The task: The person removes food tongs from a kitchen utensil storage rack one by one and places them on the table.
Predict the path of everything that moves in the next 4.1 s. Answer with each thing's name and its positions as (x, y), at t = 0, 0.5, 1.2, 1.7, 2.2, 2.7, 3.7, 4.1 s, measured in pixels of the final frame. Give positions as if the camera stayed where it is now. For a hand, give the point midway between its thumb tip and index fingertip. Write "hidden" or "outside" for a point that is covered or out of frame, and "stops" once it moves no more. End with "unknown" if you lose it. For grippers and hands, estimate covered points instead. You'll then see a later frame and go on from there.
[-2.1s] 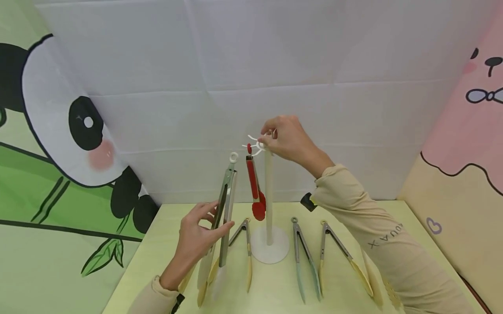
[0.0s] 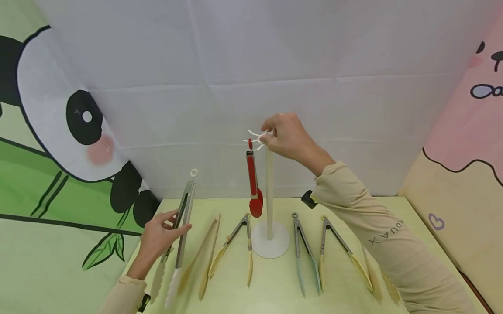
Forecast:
white-tipped steel tongs: (178, 240) (175, 244) (176, 250) (177, 254) stops
left hand: (179, 216) (176, 222) (176, 229) (179, 233) (178, 238) (179, 240) (181, 228) (189, 212)

